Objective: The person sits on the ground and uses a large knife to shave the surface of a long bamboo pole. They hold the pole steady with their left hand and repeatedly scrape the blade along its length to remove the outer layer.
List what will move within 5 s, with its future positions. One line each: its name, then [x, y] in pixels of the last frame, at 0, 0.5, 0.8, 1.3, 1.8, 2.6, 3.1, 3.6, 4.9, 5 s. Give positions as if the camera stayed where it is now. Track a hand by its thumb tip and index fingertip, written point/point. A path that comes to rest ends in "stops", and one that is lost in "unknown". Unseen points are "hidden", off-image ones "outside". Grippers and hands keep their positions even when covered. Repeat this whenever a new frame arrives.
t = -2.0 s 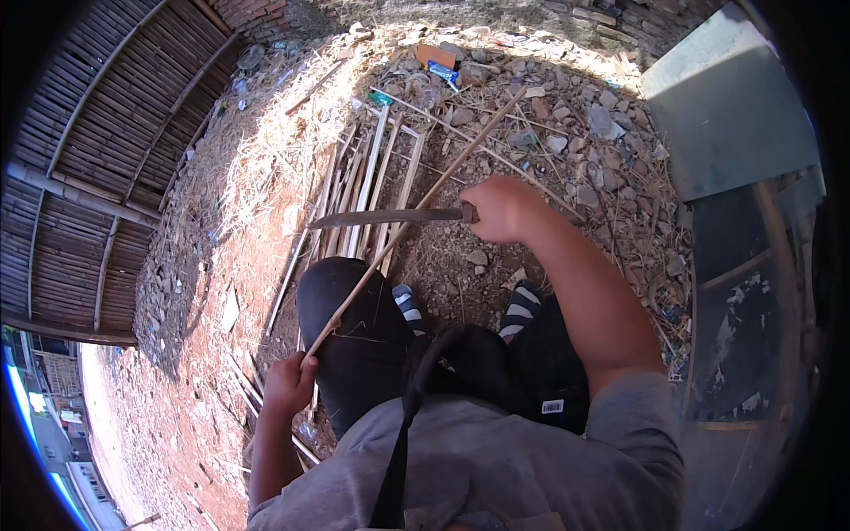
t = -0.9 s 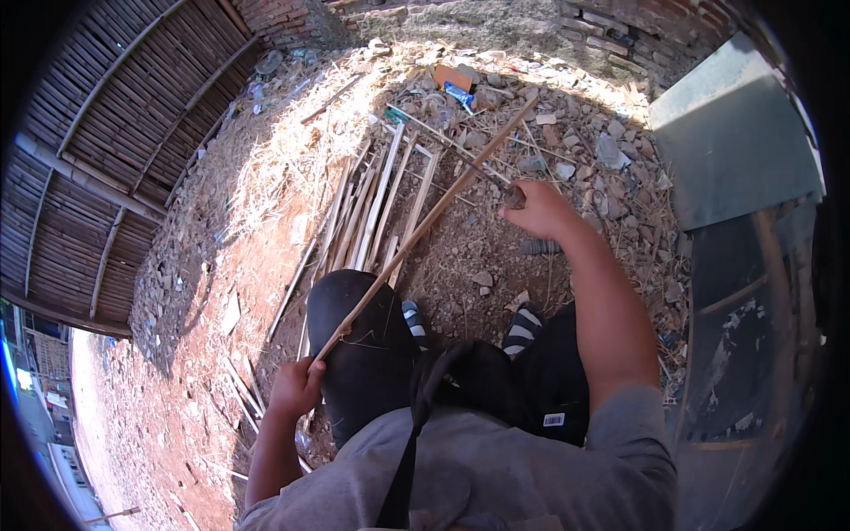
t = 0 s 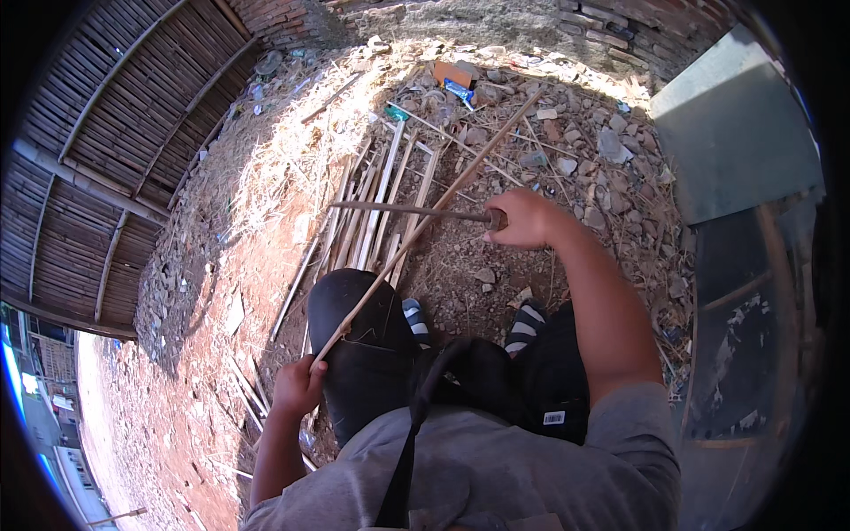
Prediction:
large knife: [422, 211] [409, 235] [475, 154] [436, 187] [433, 185] [415, 216] [416, 214] [416, 207] [412, 207] [402, 236]
right hand: [494, 235]/[499, 220] [477, 251]/[484, 236] [503, 207]/[514, 198] [495, 229]/[500, 217] [493, 225]/[502, 213] [482, 243]/[489, 225] [481, 246]/[484, 231] [479, 235]/[489, 223] [478, 239]/[483, 224] [472, 251]/[476, 237]

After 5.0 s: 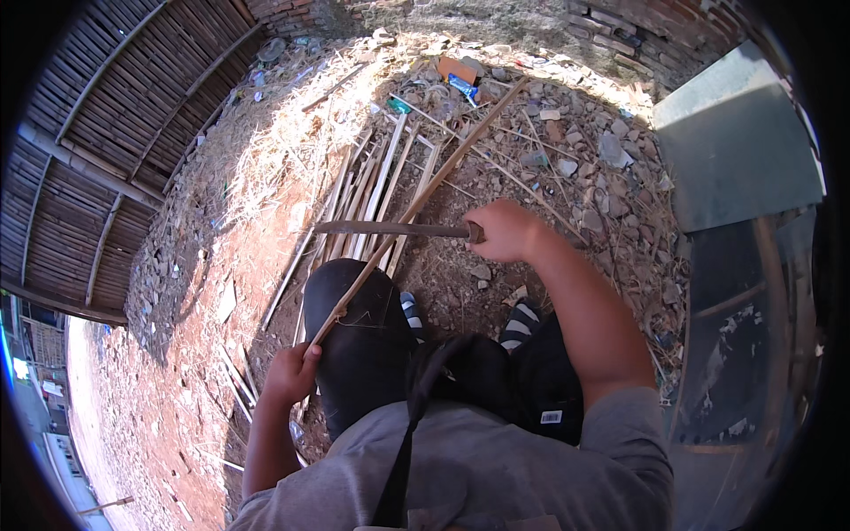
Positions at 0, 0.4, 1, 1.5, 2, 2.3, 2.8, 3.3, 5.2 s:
large knife: [401, 228] [439, 170] [449, 169] [425, 186] [412, 209] [458, 151] [494, 159] [501, 154] [487, 142]
long bamboo strip: [402, 222] [409, 211] [409, 219] [404, 213] [415, 215] [417, 212] [412, 224] [413, 224] [406, 224]
left hand: [318, 346]/[309, 362] [317, 344]/[309, 360] [315, 341]/[307, 362] [317, 346]/[311, 361] [315, 346]/[306, 361] [318, 346]/[306, 359] [322, 348]/[310, 357] [303, 355]/[291, 366] [288, 352]/[287, 375]
right hand: [471, 247]/[476, 232] [493, 219]/[500, 205] [494, 221]/[500, 203] [484, 231]/[492, 218] [485, 233]/[485, 222] [515, 205]/[520, 196] [529, 205]/[536, 191] [530, 201]/[538, 190] [520, 205]/[527, 190]

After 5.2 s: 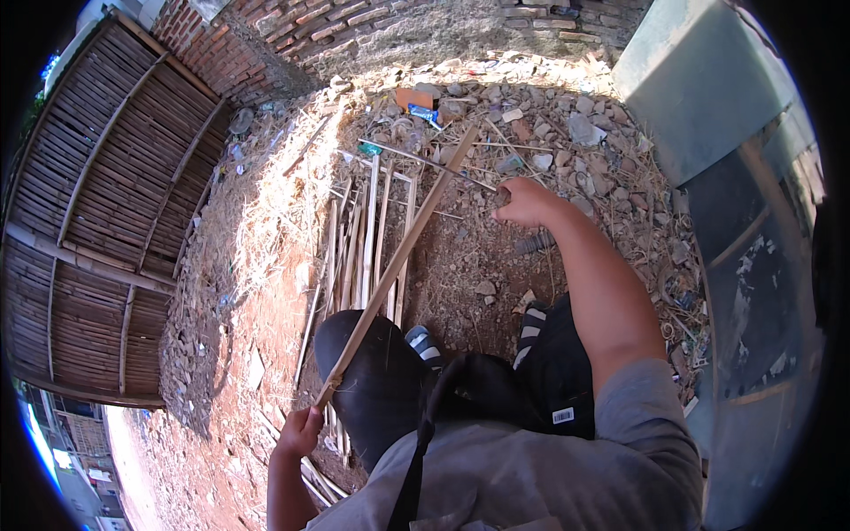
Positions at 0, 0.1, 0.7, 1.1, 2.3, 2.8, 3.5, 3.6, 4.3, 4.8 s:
large knife: [444, 169] [404, 217] [391, 270] [403, 211] [382, 281] [371, 300] [395, 217] [374, 278] [390, 248] [377, 279]
long bamboo strip: [394, 265] [394, 266] [400, 258] [393, 255] [388, 256] [386, 262] [389, 264] [390, 263] [386, 261] [370, 262]
left hand: [315, 407]/[319, 428] [316, 412]/[319, 433] [321, 412]/[321, 428] [322, 409]/[328, 431] [325, 405]/[333, 432] [327, 405]/[333, 432] [326, 407]/[333, 435] [327, 407]/[334, 435] [322, 401]/[331, 430] [347, 413]/[329, 425]
right hand: [491, 218]/[495, 201] [472, 244]/[474, 229] [464, 267]/[465, 248] [466, 239]/[473, 219] [453, 264]/[453, 251] [444, 275]/[442, 264] [463, 244]/[465, 235] [450, 269]/[449, 259] [462, 256]/[458, 246] [452, 272]/[448, 260]

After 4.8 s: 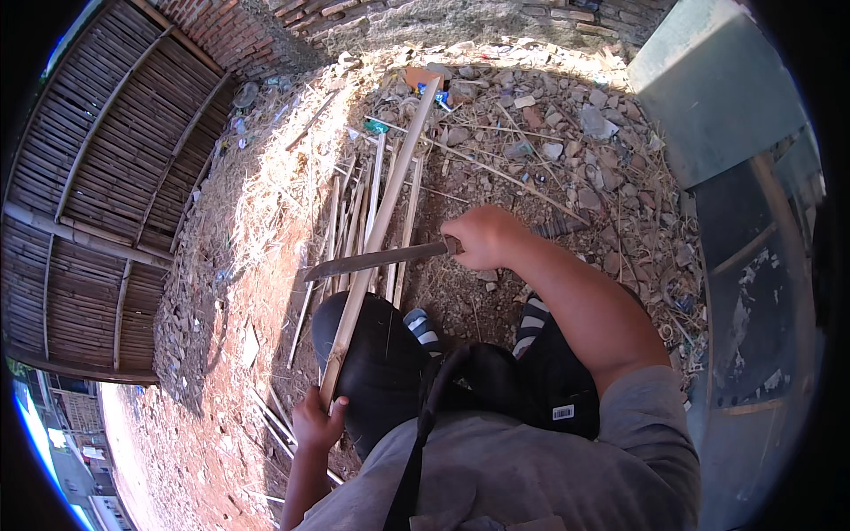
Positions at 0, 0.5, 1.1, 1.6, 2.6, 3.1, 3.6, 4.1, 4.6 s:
large knife: [382, 258] [380, 279] [425, 181] [409, 212] [402, 252] [420, 203] [462, 167] [467, 167] [489, 144]
long bamboo strip: [376, 239] [392, 254] [384, 247] [383, 266] [390, 265] [404, 271] [397, 277] [393, 272] [398, 281]
left hand: [343, 395]/[323, 406] [345, 396]/[327, 406] [343, 393]/[328, 400] [329, 412]/[315, 419] [318, 409]/[307, 414] [322, 410]/[313, 414] [322, 413]/[315, 420] [324, 413]/[319, 421] [318, 408]/[304, 405]
right hand: [461, 256]/[458, 243] [452, 274]/[449, 259] [479, 219]/[478, 213] [479, 237]/[480, 225] [474, 247]/[473, 229] [485, 228]/[483, 211] [493, 220]/[499, 205] [502, 215]/[509, 204] [520, 198]/[528, 187]

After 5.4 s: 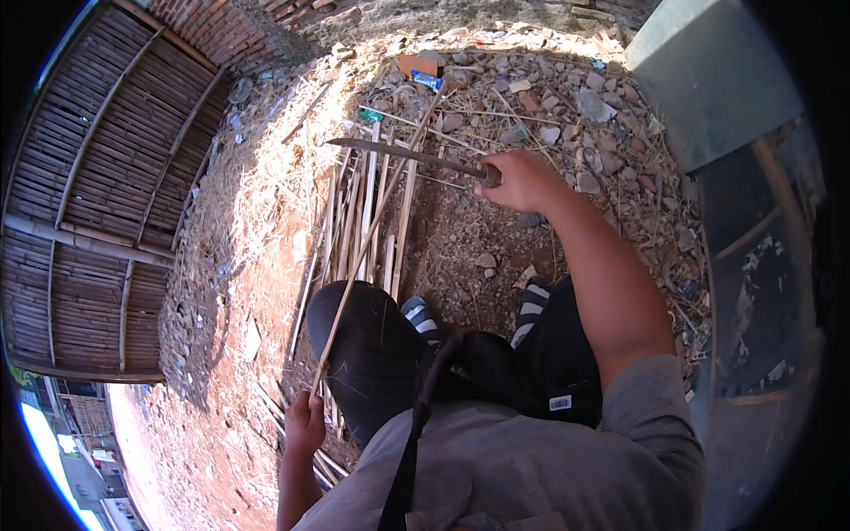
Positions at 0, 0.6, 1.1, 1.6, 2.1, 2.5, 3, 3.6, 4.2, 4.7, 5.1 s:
large knife: [417, 155] [389, 222] [432, 156] [409, 168] [406, 177] [452, 143] [404, 187] [405, 167] [396, 226] [408, 185] [401, 218]
long bamboo strip: [369, 239] [385, 246] [392, 252] [384, 240] [390, 245] [388, 246] [389, 230] [387, 247] [393, 242] stops
right hand: [477, 196]/[485, 177] [459, 229]/[464, 213] [480, 211]/[491, 200] [476, 205]/[478, 192] [478, 205]/[479, 195] [494, 192]/[499, 171] [471, 215]/[485, 192] [468, 200]/[475, 189] [479, 222]/[477, 204] [492, 199]/[489, 187] [487, 213]/[490, 199]

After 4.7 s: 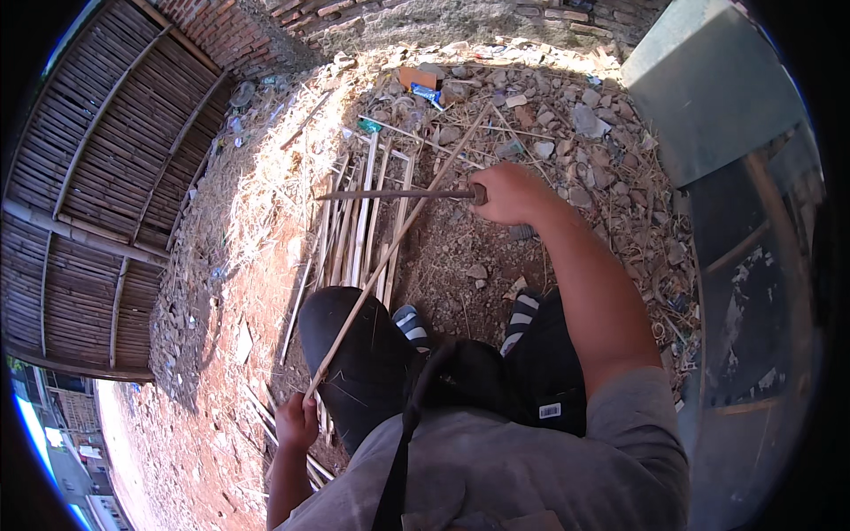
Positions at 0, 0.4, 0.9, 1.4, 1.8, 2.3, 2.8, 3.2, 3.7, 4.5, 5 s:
large knife: [404, 194] [396, 225] [391, 227] [407, 181] [396, 228] [411, 198] [470, 153] [453, 153] [484, 137] [476, 107] [408, 183]
right hand: [485, 210]/[482, 199] [479, 223]/[482, 210] [472, 227]/[466, 216] [483, 198]/[483, 182] [479, 218]/[473, 199] [488, 218]/[481, 200] [511, 188]/[509, 177] [499, 210]/[504, 198] [507, 180]/[512, 175] [496, 169]/[513, 155] [473, 212]/[471, 202]

